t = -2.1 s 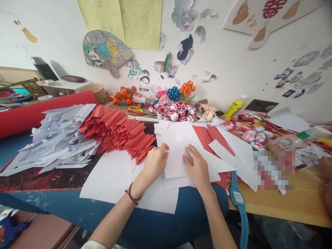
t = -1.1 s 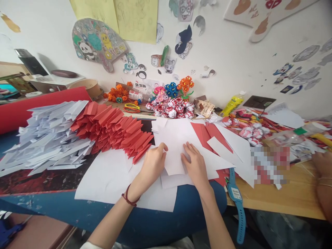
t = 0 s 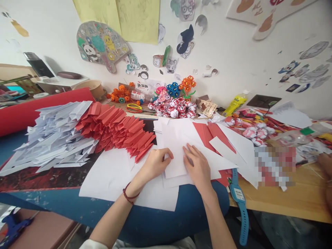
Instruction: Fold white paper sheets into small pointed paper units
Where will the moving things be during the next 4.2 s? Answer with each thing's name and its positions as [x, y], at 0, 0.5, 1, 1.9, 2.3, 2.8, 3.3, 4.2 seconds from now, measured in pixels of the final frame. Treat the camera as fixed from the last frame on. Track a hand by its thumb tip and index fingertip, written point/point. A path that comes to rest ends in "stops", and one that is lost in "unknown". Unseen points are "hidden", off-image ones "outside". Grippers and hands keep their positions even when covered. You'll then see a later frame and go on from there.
left hand: [168, 158]/[173, 159] [168, 160]/[173, 161] [168, 160]/[173, 161] [169, 163]/[174, 164] [169, 162]/[174, 164] [169, 164]/[174, 165] [169, 165]/[174, 167] [169, 162]/[171, 155]
right hand: [186, 156]/[183, 147] [187, 156]/[183, 147] [186, 159]/[184, 150] [187, 159]/[183, 150] [186, 158]/[183, 150] [187, 158]/[183, 150] [187, 158]/[183, 150] [189, 163]/[185, 152]

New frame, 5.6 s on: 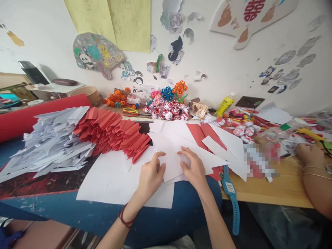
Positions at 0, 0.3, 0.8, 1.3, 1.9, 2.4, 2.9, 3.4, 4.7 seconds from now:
right hand: [185, 162]/[179, 153] [185, 163]/[178, 155] [185, 163]/[179, 155] [185, 163]/[179, 155] [185, 164]/[178, 154] [186, 159]/[181, 151] [183, 165]/[181, 169] [183, 168]/[181, 171] [184, 171]/[186, 174]

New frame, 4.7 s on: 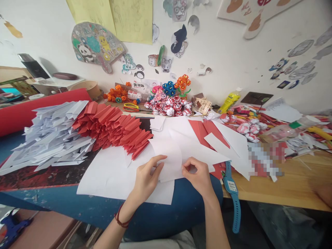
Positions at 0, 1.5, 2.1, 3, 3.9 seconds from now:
left hand: [162, 165]/[165, 159] [164, 167]/[165, 157] [167, 167]/[165, 151] [165, 162]/[162, 146] [167, 165]/[166, 150]

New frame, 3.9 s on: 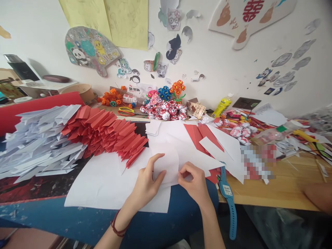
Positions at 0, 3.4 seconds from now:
small white paper sheet: [165, 167] [195, 127]
left hand: [163, 171]/[161, 155] [197, 138]/[206, 129]

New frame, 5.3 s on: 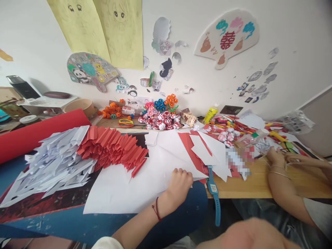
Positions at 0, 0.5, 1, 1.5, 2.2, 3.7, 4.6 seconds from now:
large white paper sheet with diagonal crease: [175, 168] [177, 164] [179, 149] [177, 159] [174, 167] [175, 169] [177, 172]
left hand: [184, 182]/[187, 180] [179, 153]/[178, 156] [173, 127]/[173, 129] [167, 135]/[169, 132] [180, 164]/[181, 154] [174, 202]/[178, 178] [160, 192]/[170, 187]

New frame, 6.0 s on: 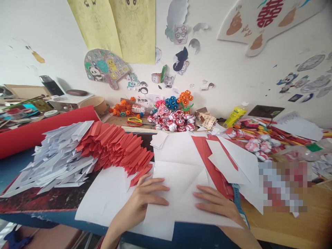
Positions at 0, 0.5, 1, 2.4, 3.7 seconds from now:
large white paper sheet with diagonal crease: [183, 192] [182, 187] [181, 187] [181, 185] [181, 184]
left hand: [162, 206]/[168, 206] [157, 192]/[157, 195] [174, 204]/[183, 194] [188, 208]/[193, 193] [188, 207]/[194, 191]
right hand: [207, 218]/[196, 206] [206, 195]/[201, 192] [200, 183]/[199, 183] [193, 192]/[193, 175] [195, 191]/[192, 175]

